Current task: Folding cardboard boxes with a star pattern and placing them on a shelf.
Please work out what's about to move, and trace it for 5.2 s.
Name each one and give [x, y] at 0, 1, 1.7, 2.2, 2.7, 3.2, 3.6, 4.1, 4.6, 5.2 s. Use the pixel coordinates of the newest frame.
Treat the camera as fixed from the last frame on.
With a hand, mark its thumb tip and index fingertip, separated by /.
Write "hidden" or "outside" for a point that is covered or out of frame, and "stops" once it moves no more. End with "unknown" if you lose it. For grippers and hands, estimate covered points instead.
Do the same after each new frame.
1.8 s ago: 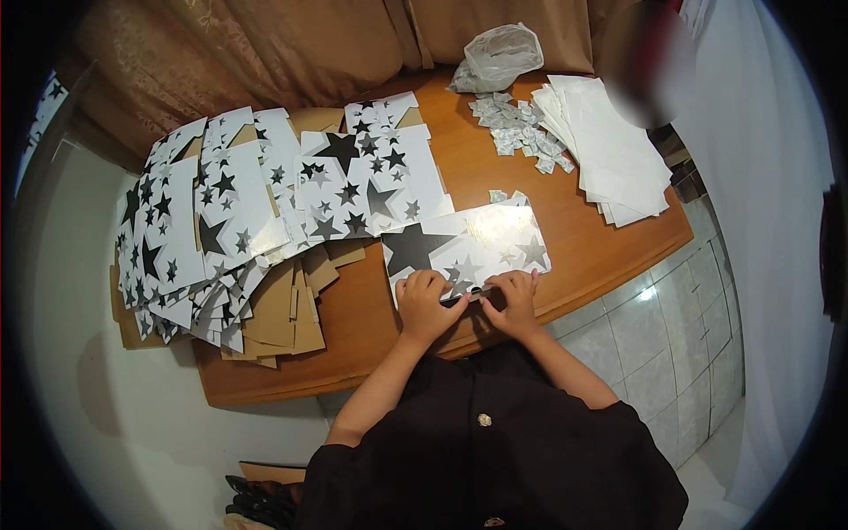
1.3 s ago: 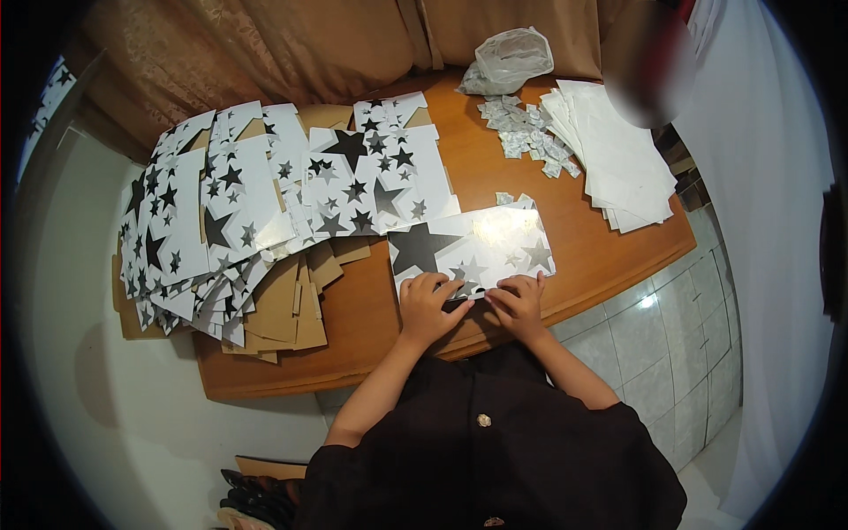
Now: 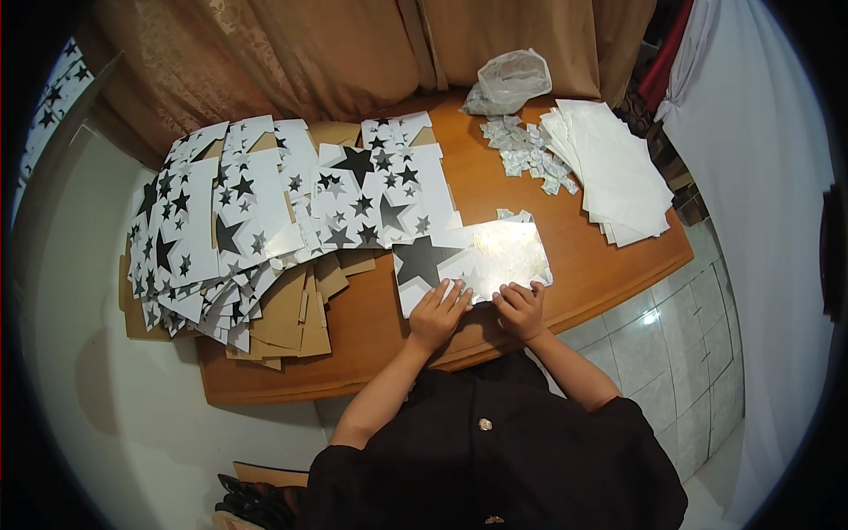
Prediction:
white star-patterned shoe box: [473, 265] [459, 286] [424, 342] [65, 219] hidden hidden hidden hidden hidden hidden
left hand: [469, 307]/[468, 293] [440, 331]/[447, 318] [471, 403]/[422, 392] unknown
right hand: [497, 304]/[497, 298] [530, 258]/[529, 233] [503, 365]/[496, 317] [199, 383]/[126, 283] unknown

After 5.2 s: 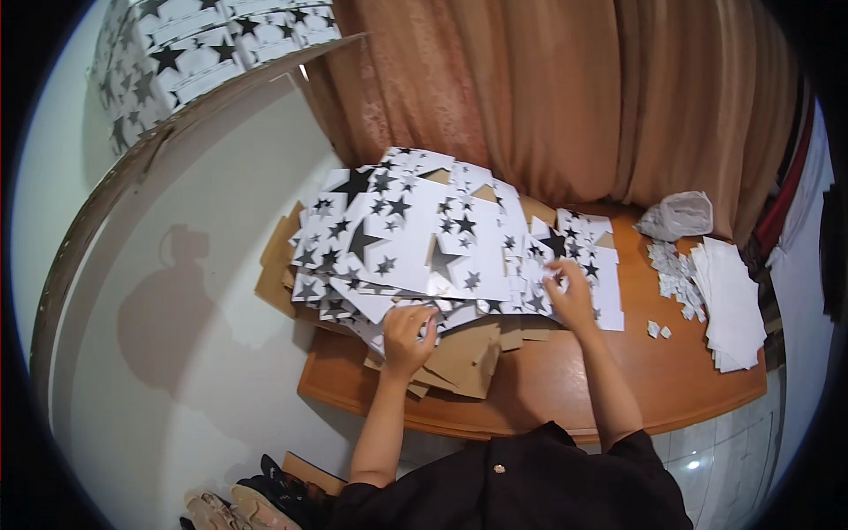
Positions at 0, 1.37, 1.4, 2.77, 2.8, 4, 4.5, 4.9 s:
white star-patterned shoe box: [567, 272] [663, 266] [666, 271] [584, 403] [584, 402] [597, 397] stops
left hand: [432, 324]/[434, 313] [563, 285]/[536, 261] [565, 279]/[535, 255] [524, 363]/[519, 371] [527, 363]/[520, 372] [549, 364]/[562, 371] [539, 358]/[548, 365] [535, 351]/[540, 358]
right hand: [547, 282]/[549, 270] [738, 312]/[727, 309] [742, 322]/[731, 318] [649, 435]/[666, 376] [644, 439]/[667, 377] [654, 385]/[642, 377] [646, 381]/[636, 382] [652, 373]/[652, 373]

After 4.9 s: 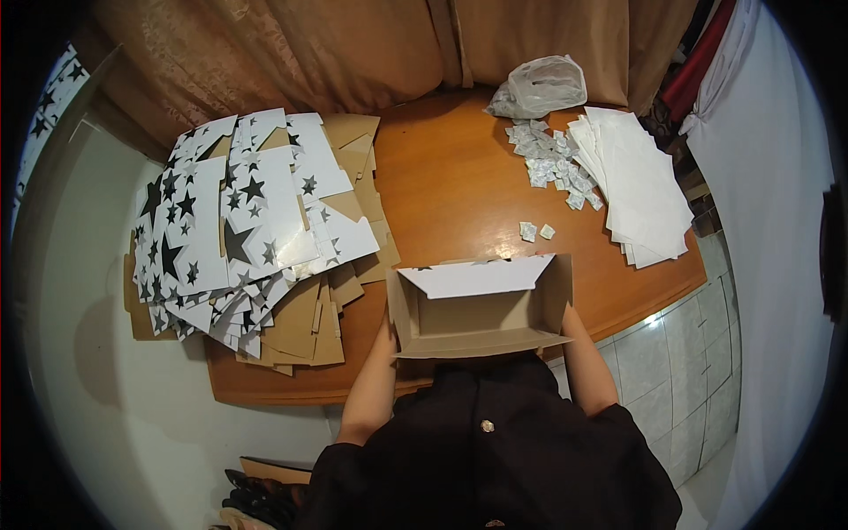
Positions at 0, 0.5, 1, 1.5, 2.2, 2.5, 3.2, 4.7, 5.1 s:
white star-patterned shoe box: [481, 307] [477, 302] [481, 286] [475, 269] [468, 302] [468, 305] [458, 299] stops
left hand: [396, 280]/[406, 285] [345, 280]/[348, 271] [462, 306]/[473, 291] [442, 299]/[430, 235] [459, 325]/[449, 294] [452, 317]/[445, 303] [460, 317]/[443, 274] [428, 328]/[416, 304] [414, 294]/[391, 268]
right hand: [545, 274]/[546, 271] [570, 253]/[573, 243] [545, 313]/[534, 288] [536, 313]/[540, 303] [535, 297]/[568, 276] [535, 298]/[565, 272] [524, 316]/[515, 298] [508, 275]/[515, 246] [503, 284]/[507, 271]

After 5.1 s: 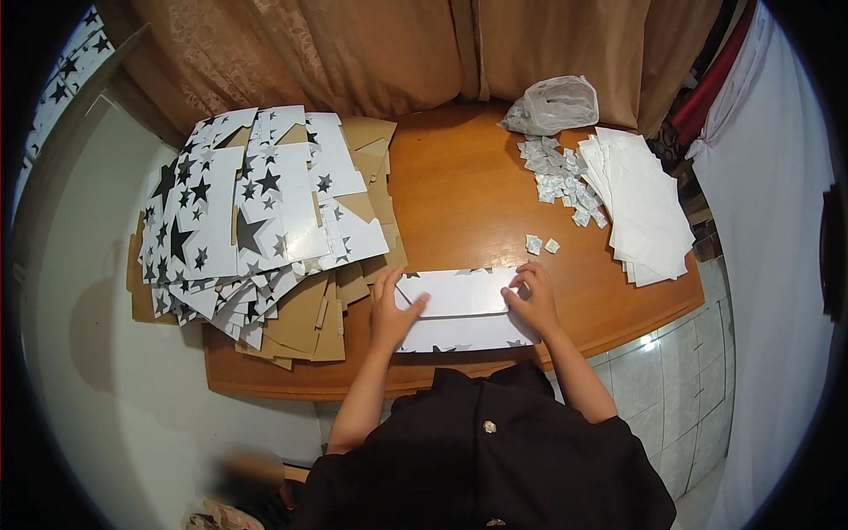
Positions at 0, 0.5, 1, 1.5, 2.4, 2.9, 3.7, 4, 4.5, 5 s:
white star-patterned shoe box: [465, 309] [465, 316] [472, 259] [468, 278] [469, 285] [470, 281] [469, 276] [468, 272] [475, 281] [475, 281]
white tissue paper sheet: [645, 201] [645, 201] [645, 201] [645, 201] [645, 201] [645, 201] [645, 201] [645, 201] [653, 207] [653, 231]
left hand: [421, 296]/[400, 269] [404, 288]/[394, 280] [389, 277]/[399, 263] [408, 334]/[407, 307] [468, 342]/[475, 313] [397, 290]/[384, 267] [436, 353]/[441, 341] [437, 353]/[438, 339] [515, 302]/[517, 292] [589, 275]/[592, 246]
right hand: [508, 293]/[513, 280] [541, 270]/[531, 283] [584, 258]/[567, 252] [542, 312]/[540, 289] [486, 345]/[486, 298] [553, 282]/[550, 278] [518, 341]/[518, 331] [524, 339]/[526, 326] [608, 254]/[615, 242] [611, 247]/[611, 241]

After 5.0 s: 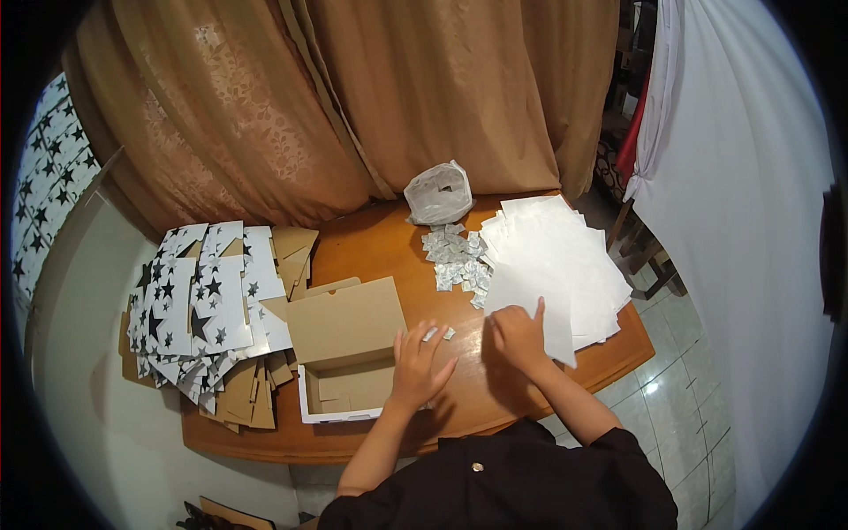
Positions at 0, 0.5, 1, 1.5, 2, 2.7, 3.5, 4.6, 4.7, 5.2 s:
white tissue paper sheet: [533, 305] [397, 335] [283, 355] [338, 380] [357, 357] [352, 364] [350, 371] [353, 380] [353, 381] [361, 385]
left hand: [453, 361]/[446, 334] [330, 348]/[332, 351] [209, 327]/[220, 330] [330, 383]/[321, 362] [349, 398]/[344, 368] [383, 393]/[396, 376] [355, 414]/[360, 407] [345, 423]/[362, 415] [352, 416]/[366, 410] [353, 400]/[343, 392]
right hand: [496, 326]/[496, 321] [421, 351]/[425, 289] [332, 363]/[332, 356] [377, 356]/[391, 362] [388, 323]/[408, 312] [400, 414]/[406, 402] [458, 341]/[459, 334] [412, 400]/[415, 389] [410, 399]/[414, 388] [412, 377]/[415, 374]

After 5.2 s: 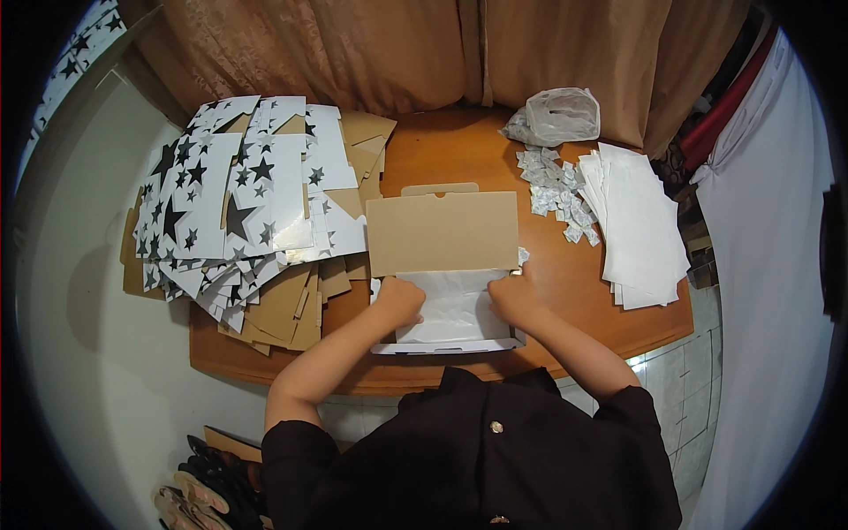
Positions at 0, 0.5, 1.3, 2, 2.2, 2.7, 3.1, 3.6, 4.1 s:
white tissue paper sheet: [452, 307] [447, 308] [442, 305] [445, 302] [445, 303] [448, 310] [444, 320] stops
left hand: [425, 323]/[413, 313] [432, 286]/[430, 276] [428, 281]/[431, 267] [418, 301]/[418, 283] [424, 334]/[427, 321] [416, 315]/[420, 305] [409, 335]/[414, 334] [444, 313]/[433, 304] [415, 307]/[414, 302]
right hand: [497, 304]/[500, 301] [489, 310]/[477, 297] [460, 315]/[439, 305] [489, 280]/[491, 284] [487, 277]/[489, 282] [490, 314]/[491, 316] [477, 323]/[471, 306] [459, 314]/[460, 298] [469, 304]/[478, 304]

